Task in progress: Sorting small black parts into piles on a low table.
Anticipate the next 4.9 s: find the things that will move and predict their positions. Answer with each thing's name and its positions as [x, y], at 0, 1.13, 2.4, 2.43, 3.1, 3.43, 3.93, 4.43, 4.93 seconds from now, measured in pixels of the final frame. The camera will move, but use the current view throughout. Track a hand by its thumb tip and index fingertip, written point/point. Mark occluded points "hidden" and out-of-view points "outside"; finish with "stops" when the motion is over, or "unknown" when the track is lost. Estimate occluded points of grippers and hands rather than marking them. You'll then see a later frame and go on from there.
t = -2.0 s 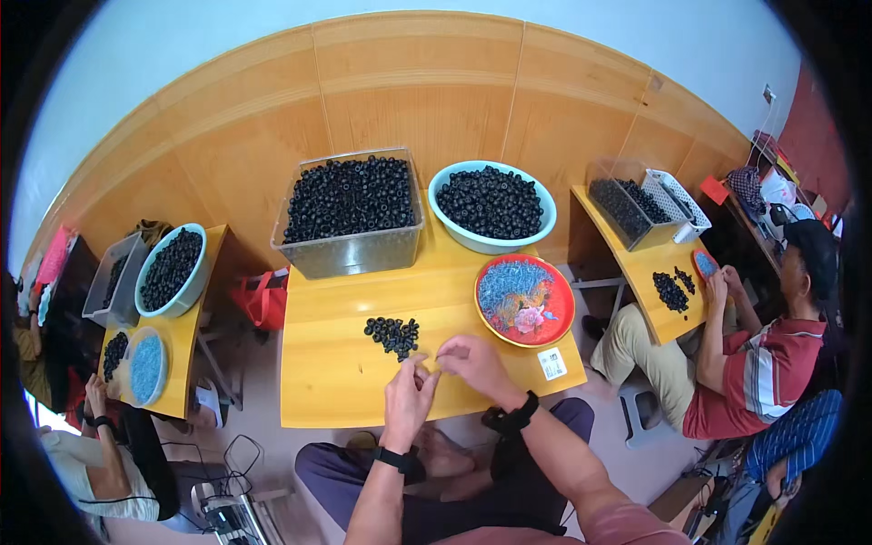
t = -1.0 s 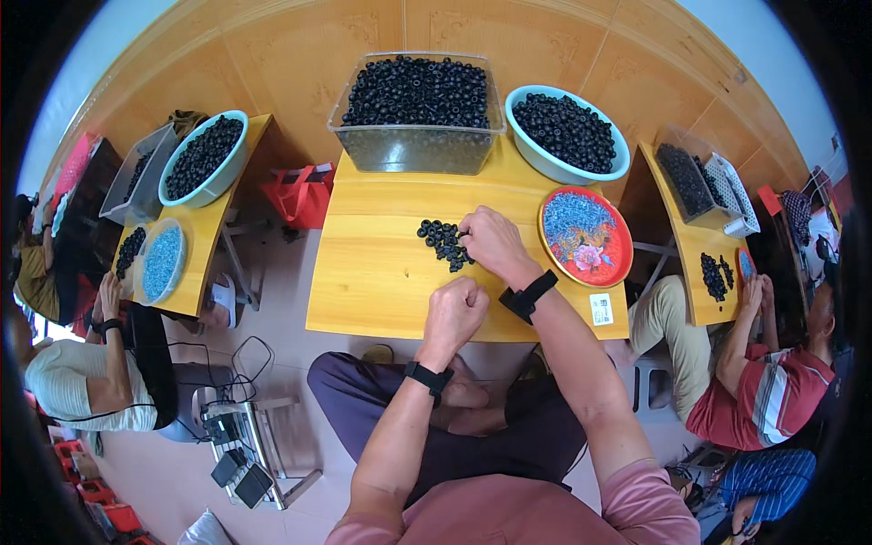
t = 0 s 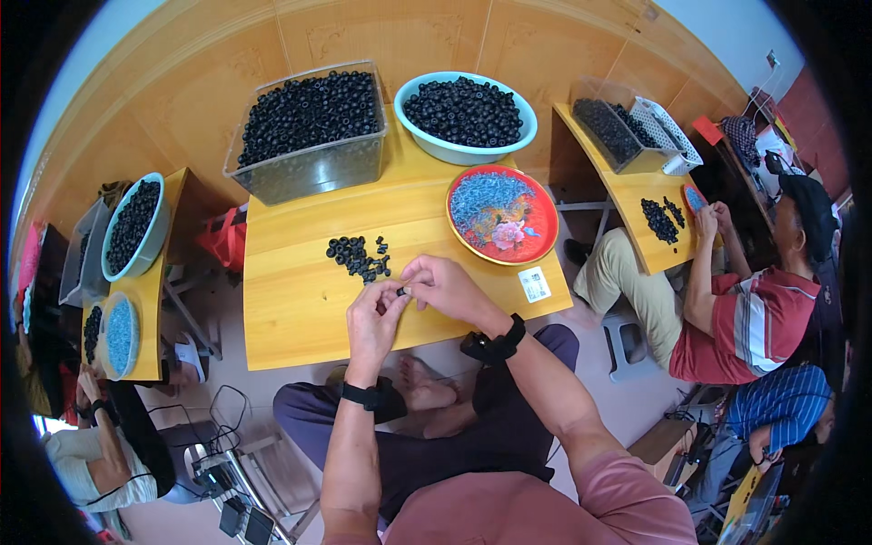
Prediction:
small black plastic wheel: [401, 290] [400, 289] [398, 289] [398, 289] [398, 286] [390, 288] [385, 282] [393, 288] [398, 288]
left hand: [404, 296]/[399, 286] [405, 295]/[395, 287] [404, 293]/[394, 287] [403, 293]/[394, 287] [403, 291]/[393, 285] [394, 291]/[384, 283] [389, 290]/[382, 282] [396, 294]/[389, 286] [400, 293]/[392, 284]
right hand: [407, 289]/[405, 282] [515, 231]/[513, 229] [506, 234]/[498, 233] [504, 236]/[497, 235] [466, 251]/[463, 239] [404, 296]/[403, 289] [408, 292]/[406, 283] [414, 284]/[415, 280] [411, 285]/[405, 278]

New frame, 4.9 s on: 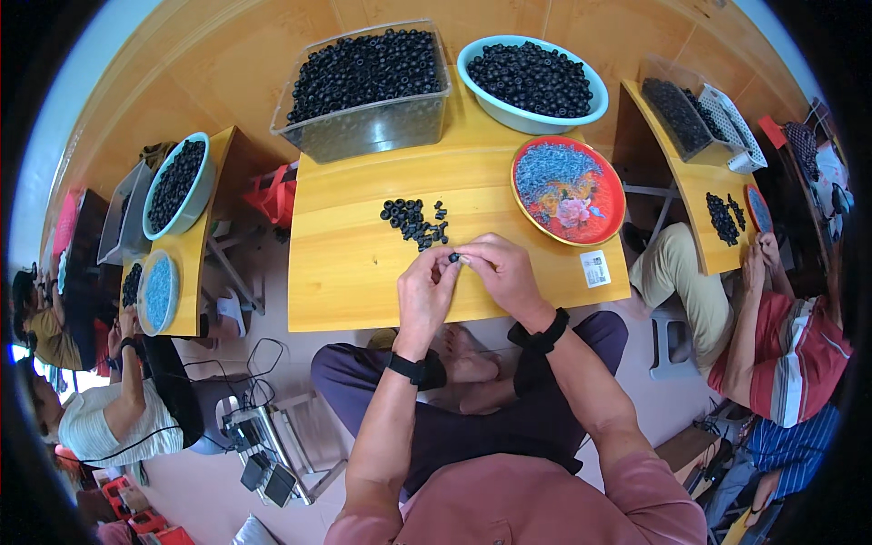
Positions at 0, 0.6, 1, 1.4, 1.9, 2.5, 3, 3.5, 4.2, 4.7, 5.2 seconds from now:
left hand: [456, 262]/[448, 252] [457, 263]/[448, 253] [457, 263]/[448, 254] [452, 263]/[448, 253] [497, 293]/[502, 274] [486, 299]/[489, 288] [507, 328]/[517, 298] [500, 325]/[508, 299] [517, 338]/[531, 319] [453, 278]/[448, 258] [453, 270]/[445, 261]
right hand: [468, 256]/[462, 248] [464, 258]/[462, 250] [463, 257]/[461, 248] [460, 260]/[463, 251] [450, 273]/[450, 250] [448, 279]/[449, 258] [452, 275]/[454, 264] [452, 278]/[455, 268] [455, 276]/[455, 260] [452, 268]/[456, 260] [462, 266]/[463, 259]

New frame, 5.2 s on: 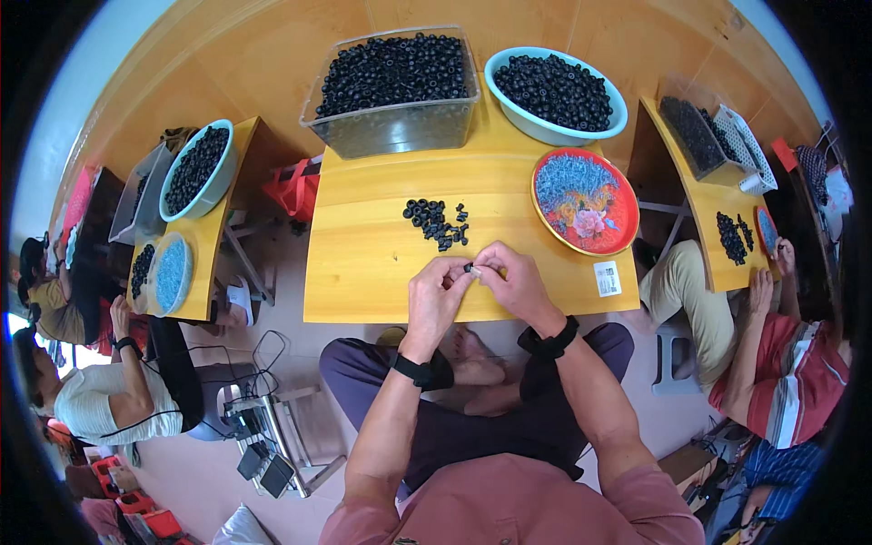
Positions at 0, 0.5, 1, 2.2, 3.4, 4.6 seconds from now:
right hand: [480, 269]/[481, 262] [471, 244]/[476, 235] [476, 258]/[472, 247] [485, 265]/[482, 255] [480, 259]/[474, 256] [473, 271]/[475, 269]

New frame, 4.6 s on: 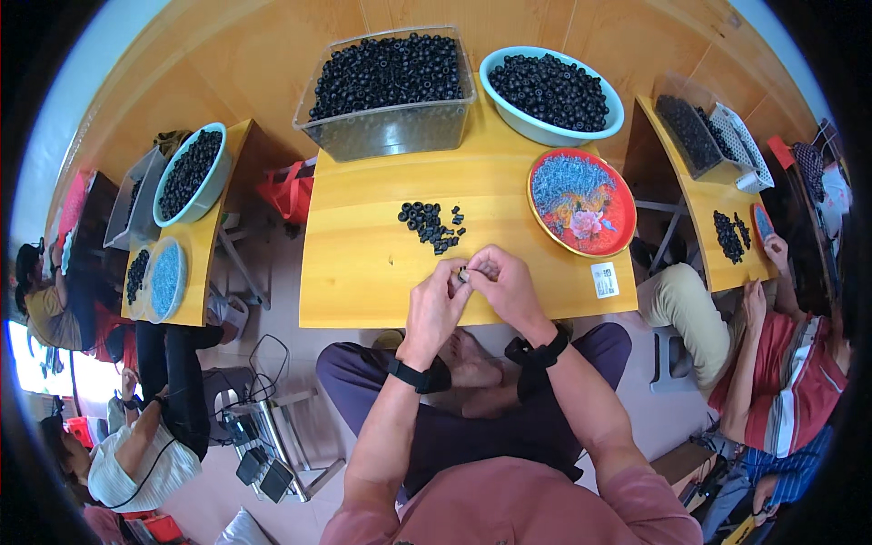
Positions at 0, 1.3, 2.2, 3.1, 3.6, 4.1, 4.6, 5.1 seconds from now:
small black plastic wheel: hidden hidden hidden hidden [441, 207] [453, 263] stops
left hand: [470, 284]/[463, 264] [463, 285]/[456, 277] [474, 283]/[459, 296] [477, 283]/[466, 294] [471, 276]/[463, 281] [451, 267]/[452, 257] [457, 274]/[453, 265] [459, 273]/[454, 266]
right hand: [469, 272]/[471, 270] [462, 277]/[469, 275] [531, 146]/[530, 135] [441, 199]/[439, 199] [446, 214]/[447, 203] [464, 267]/[467, 261] [527, 245]/[525, 240] [584, 232]/[588, 226]

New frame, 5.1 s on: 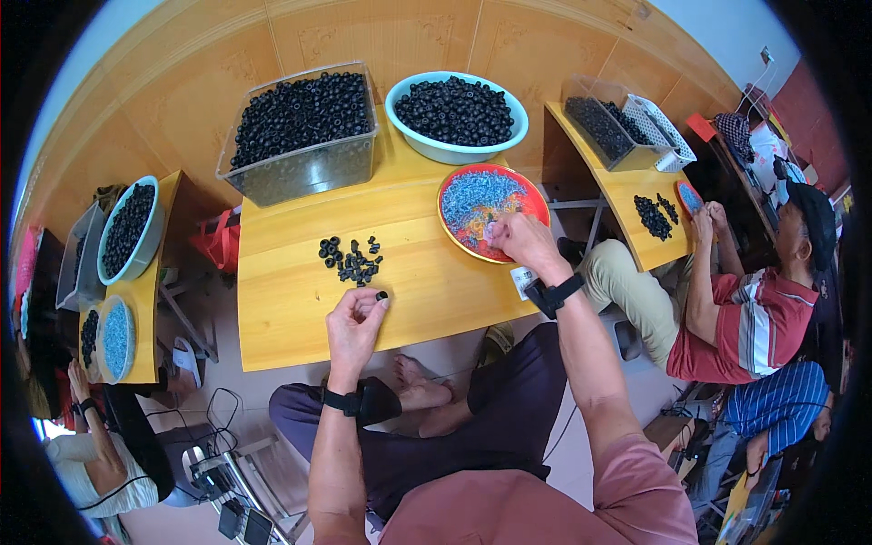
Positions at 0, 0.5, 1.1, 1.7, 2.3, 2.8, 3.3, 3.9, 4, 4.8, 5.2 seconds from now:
right hand: [500, 242]/[503, 236] [501, 234]/[496, 233] [519, 210]/[512, 206] [509, 216]/[502, 207] [504, 221]/[503, 221] [422, 279]/[418, 270] [384, 299]/[382, 291] [386, 290]/[386, 283] [387, 290]/[387, 284] [389, 292]/[384, 288] [391, 293]/[390, 291]

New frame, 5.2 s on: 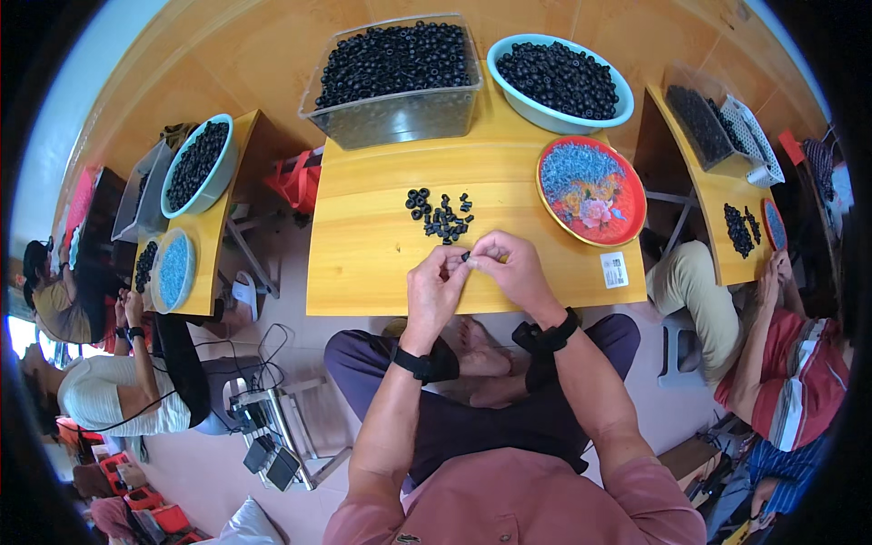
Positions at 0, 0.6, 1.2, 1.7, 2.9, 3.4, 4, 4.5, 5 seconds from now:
small black plastic wheel: [466, 255] [439, 241] [463, 250] [470, 255] [471, 255] [472, 258] [470, 252] [468, 262] hidden
small black plastic insert: hidden [453, 238] [481, 248] [481, 253] hidden hidden hidden hidden hidden
left hand: [466, 261]/[460, 253] [445, 243]/[437, 238] [465, 256]/[459, 246] [471, 262]/[466, 251] [472, 262]/[469, 253] [473, 263]/[469, 258] [472, 257]/[464, 252] [480, 266]/[472, 248] [484, 260]/[473, 246]
right hand: [476, 255]/[475, 253] [464, 242]/[462, 233] [482, 251]/[481, 242] [484, 258]/[482, 248] [484, 257]/[479, 248] [482, 252]/[478, 249] [480, 252]/[478, 244] [476, 253]/[482, 251] [479, 251]/[485, 251]

